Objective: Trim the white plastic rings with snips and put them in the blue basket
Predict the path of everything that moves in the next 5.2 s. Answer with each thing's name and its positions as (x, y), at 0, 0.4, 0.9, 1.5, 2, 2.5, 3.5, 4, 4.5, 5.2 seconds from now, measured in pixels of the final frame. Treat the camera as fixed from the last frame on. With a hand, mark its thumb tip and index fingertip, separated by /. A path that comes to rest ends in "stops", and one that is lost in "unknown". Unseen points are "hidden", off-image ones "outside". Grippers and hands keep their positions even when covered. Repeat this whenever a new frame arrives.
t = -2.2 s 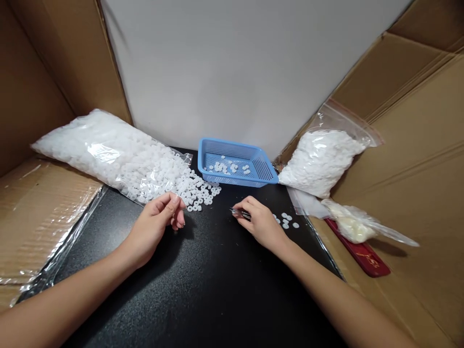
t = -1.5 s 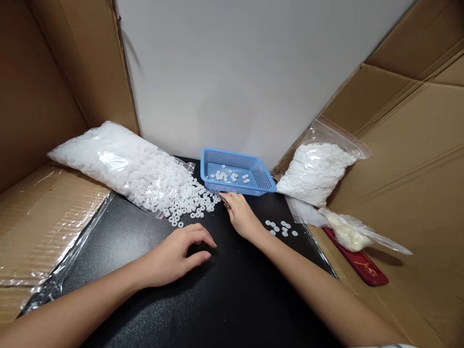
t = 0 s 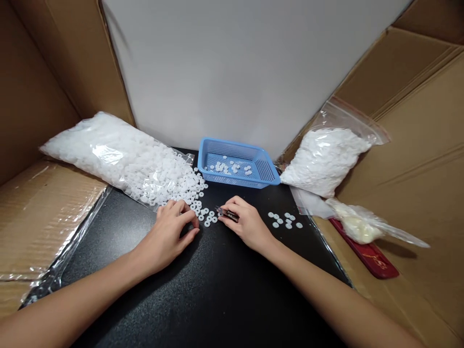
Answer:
small dark metal snips: (229, 215) (222, 223) (216, 228) (223, 221) (224, 228) (231, 234) (228, 238) stops
stack of white plastic rings: (210, 217) (207, 219) (202, 226) (209, 228) (206, 229) (208, 236) stops
single white plastic ring: hidden hidden hidden hidden hidden hidden (204, 249) (208, 276) stops
left hand: (194, 226)/(195, 231) (195, 227)/(196, 232) (194, 228)/(195, 233) (202, 218)/(204, 212) (211, 225)/(214, 215) (211, 228)/(212, 215) (214, 231)/(214, 215) (213, 229)/(215, 212) (213, 232)/(216, 215) (214, 236)/(206, 233)
right hand: (220, 217)/(216, 216) (216, 223)/(208, 220) (209, 228)/(203, 229) (205, 231)/(213, 226) (201, 241)/(208, 227) (204, 248)/(206, 230) (206, 249)/(205, 233) (207, 246)/(208, 231) stops

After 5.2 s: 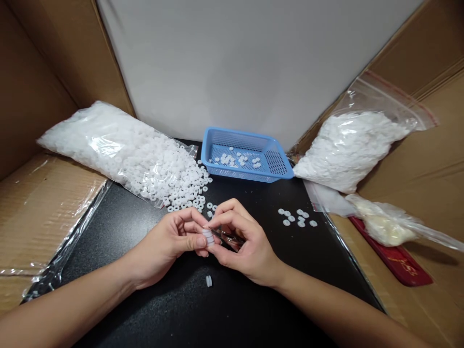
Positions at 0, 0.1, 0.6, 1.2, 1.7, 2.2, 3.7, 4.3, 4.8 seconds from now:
small dark metal snips: (230, 238) (230, 238) (239, 229) (231, 247) (244, 221) (212, 229) stops
stack of white plastic rings: (208, 238) (209, 237) (207, 232) (203, 236) (200, 237) (192, 221) (196, 225) stops
left hand: (215, 239)/(207, 233) (213, 235)/(207, 233) (209, 232)/(201, 231) (208, 249)/(202, 226) (208, 252)/(196, 237) (201, 227)/(187, 218) (206, 232)/(192, 222) stops
right hand: (208, 246)/(207, 232) (208, 246)/(207, 232) (213, 234)/(223, 226) (227, 247)/(222, 250) (243, 226)/(232, 196) (220, 233)/(203, 205) (218, 234)/(199, 208) (223, 235)/(200, 210) (222, 235)/(199, 214)

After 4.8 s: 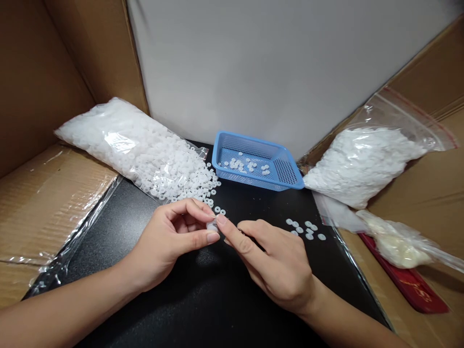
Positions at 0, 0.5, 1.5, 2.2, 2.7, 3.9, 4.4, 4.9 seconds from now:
small dark metal snips: (228, 235) (252, 220) (240, 254) (240, 254) (238, 244) (226, 236) (267, 235) (256, 269)
stack of white plastic rings: (212, 227) (212, 228) (218, 236) (218, 237) (214, 228) (215, 230) (215, 232) (220, 237)
left hand: (223, 237)/(211, 224) (220, 237)/(218, 201) (221, 242)/(224, 215) (224, 242)/(224, 217) (221, 239)/(215, 208) (226, 242)/(215, 212) (220, 239)/(223, 215) (221, 244)/(227, 215)
right hand: (235, 239)/(215, 216) (253, 225)/(239, 199) (228, 254)/(221, 246) (230, 256)/(221, 248) (234, 253)/(224, 236) (226, 241)/(222, 231) (228, 238)/(238, 239) (224, 253)/(215, 257)

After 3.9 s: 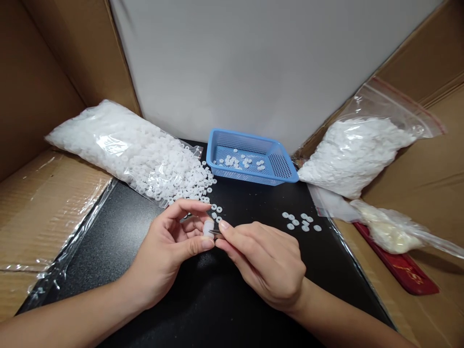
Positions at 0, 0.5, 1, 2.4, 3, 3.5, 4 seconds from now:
small dark metal snips: (220, 234) (259, 230) (249, 264) (262, 259) (233, 243) (227, 240) (227, 239)
stack of white plastic rings: (209, 228) (208, 230) (213, 235) (216, 238) (212, 233) stops
left hand: (219, 239)/(208, 211) (214, 236)/(215, 213) (215, 242)/(218, 213) (221, 247)/(219, 203) (215, 239)/(213, 199) (217, 241)/(217, 201) (215, 243)/(218, 201)
right hand: (220, 239)/(216, 229) (221, 236)/(231, 236) (219, 251)/(209, 255) (223, 249)/(224, 256) (233, 249)/(221, 239) (231, 244)/(221, 238) (228, 244)/(221, 239)

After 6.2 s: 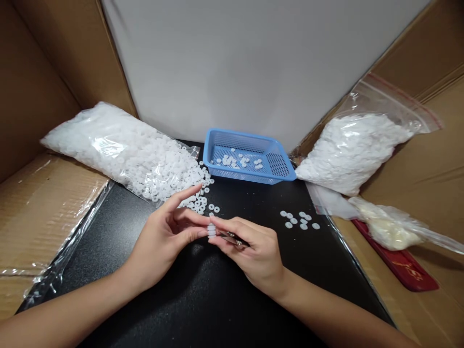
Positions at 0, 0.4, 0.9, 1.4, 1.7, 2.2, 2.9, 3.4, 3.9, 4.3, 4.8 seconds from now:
small dark metal snips: (233, 240) (230, 247) (238, 235) (237, 236) (233, 236) (235, 233) (239, 232) (226, 227) (223, 227) stops
stack of white plastic rings: (212, 230) (208, 235) (213, 233) (214, 237) (213, 239) (213, 233) (211, 234) (207, 224) stops
left hand: (212, 225)/(204, 185) (212, 228)/(198, 185) (216, 230)/(217, 217) (220, 240)/(213, 229) (218, 235)/(214, 228) (222, 251)/(220, 217) (217, 242)/(215, 221) (215, 232)/(211, 213) (216, 229)/(211, 218) (217, 233)/(212, 220) (218, 232)/(214, 221)
right hand: (212, 238)/(206, 219) (210, 243)/(202, 228) (212, 238)/(208, 223) (213, 245)/(212, 232) (212, 243)/(209, 233) (210, 239)/(215, 232) (212, 234)/(209, 227) (229, 233)/(220, 202) (226, 228)/(214, 206) (223, 229)/(210, 208) (224, 230)/(208, 211)

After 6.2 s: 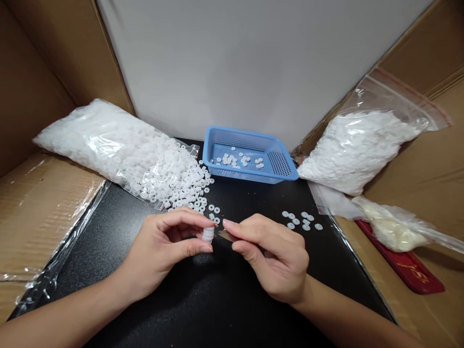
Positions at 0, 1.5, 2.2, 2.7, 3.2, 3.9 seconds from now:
small dark metal snips: (231, 237) (246, 250) (231, 240) (234, 239) stops
stack of white plastic rings: (208, 234) (208, 231) (209, 235) (210, 241) (215, 243) (213, 244)
left hand: (217, 245)/(217, 226) (215, 241)/(212, 224) (216, 232)/(213, 230) (218, 237)/(205, 232) (220, 242)/(212, 230) (215, 230)/(211, 229)
right hand: (234, 240)/(220, 223) (220, 251)/(211, 217) (207, 243)/(202, 232) (202, 253)/(208, 233) (209, 263)/(211, 238) (209, 259)/(209, 238)

